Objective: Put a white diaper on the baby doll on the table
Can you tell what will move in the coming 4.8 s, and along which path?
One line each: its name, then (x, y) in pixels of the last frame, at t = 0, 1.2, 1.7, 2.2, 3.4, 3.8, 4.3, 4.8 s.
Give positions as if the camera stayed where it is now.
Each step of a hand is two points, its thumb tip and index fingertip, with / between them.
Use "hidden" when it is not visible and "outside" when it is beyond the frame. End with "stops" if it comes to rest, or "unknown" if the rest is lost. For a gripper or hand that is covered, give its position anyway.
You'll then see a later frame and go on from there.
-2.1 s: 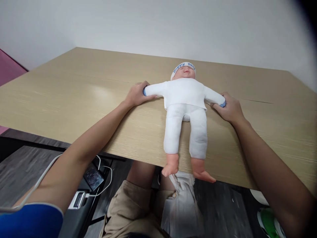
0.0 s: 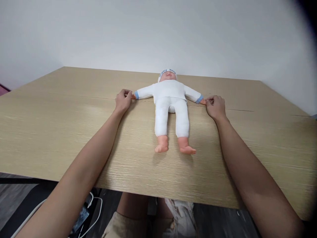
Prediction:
white diaper: (180, 218) (180, 218) (180, 218) (180, 218) outside (167, 204) (166, 186) (163, 188)
left hand: (131, 93)/(132, 93) outside (135, 205)/(134, 208) (145, 219)/(145, 221) unknown
right hand: (208, 101)/(206, 100) (208, 99)/(208, 102) (218, 103)/(216, 104) (237, 226)/(234, 219) outside outside/(177, 220) (177, 203)/(183, 197) (157, 190)/(157, 165)

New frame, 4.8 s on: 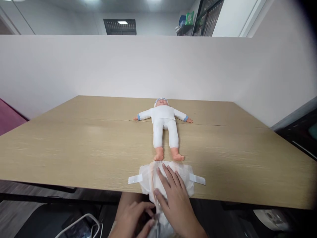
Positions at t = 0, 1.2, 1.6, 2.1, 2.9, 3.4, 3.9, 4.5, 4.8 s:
baby doll in white outfit: (163, 118) (164, 118) (162, 110) (160, 109) (161, 112) (160, 117) stops
white diaper: (162, 192) (164, 190) (167, 173) (164, 159) (160, 139) stops
right hand: (158, 190)/(156, 169) (160, 187)/(156, 167) (158, 160)/(155, 147) unknown

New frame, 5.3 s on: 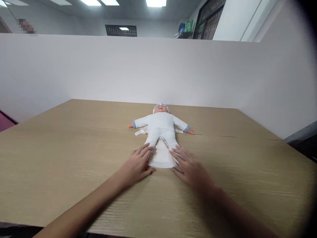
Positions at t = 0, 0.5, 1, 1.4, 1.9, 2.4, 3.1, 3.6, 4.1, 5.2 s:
white diaper: (161, 155) (163, 142) (162, 132) (161, 143) (165, 146) (163, 149) (161, 150) (160, 144) (159, 149) (161, 148)
left hand: (153, 169)/(154, 156) (152, 137)/(152, 138) (156, 119)/(155, 121) unknown
right hand: (173, 167)/(169, 152) (175, 139)/(173, 141) (170, 119)/(168, 122) (173, 129)/(172, 131) (182, 142)/(186, 145) (185, 136)/(190, 145) (172, 141)/(169, 133) (171, 143)/(169, 132) (150, 135)/(156, 135) (156, 129)/(161, 132)

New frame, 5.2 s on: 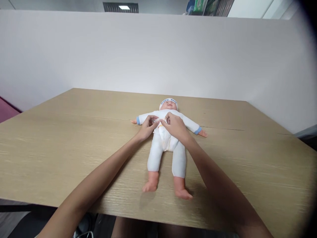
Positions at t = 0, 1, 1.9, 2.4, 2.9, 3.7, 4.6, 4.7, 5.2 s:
left hand: (160, 121)/(157, 119) (168, 149)/(159, 147) (167, 149)/(161, 150) (167, 147)/(158, 138) (166, 143)/(159, 147) (163, 141)/(159, 141) (144, 127)/(143, 127) stops
right hand: (162, 120)/(167, 122) (173, 149)/(176, 149) (170, 154)/(172, 150) (174, 146)/(181, 143) (175, 145)/(178, 151) (183, 140)/(184, 144) (205, 131)/(205, 131) stops

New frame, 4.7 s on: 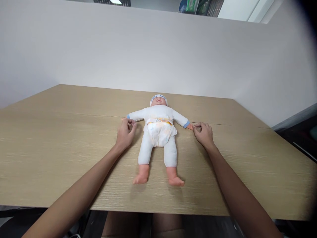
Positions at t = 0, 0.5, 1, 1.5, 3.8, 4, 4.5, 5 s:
baby doll in white outfit: (159, 118) (159, 118) (159, 118) (159, 118) outside outside outside outside
left hand: (136, 124)/(134, 124) (136, 124)/(134, 124) (136, 124)/(134, 123) (135, 123)/(132, 118) outside outside outside outside
right hand: (194, 127)/(196, 127) (194, 127)/(195, 127) (194, 126)/(195, 127) (191, 124)/(194, 120) outside outside outside outside

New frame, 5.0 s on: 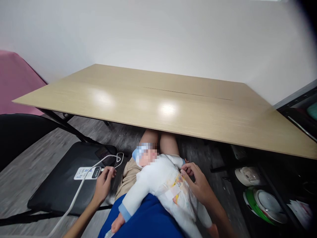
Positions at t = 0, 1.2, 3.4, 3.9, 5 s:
baby doll in white outfit: (162, 181) (161, 171) (157, 178) (156, 180) (170, 188)
white diaper: (181, 198) (184, 202) (174, 135) stops
left hand: (113, 169)/(114, 173) (180, 195)/(180, 184) (199, 211)/(201, 198) (202, 207)/(199, 200) (141, 181)/(132, 160)
right hand: (182, 171)/(181, 170) (176, 171)/(169, 167) unknown

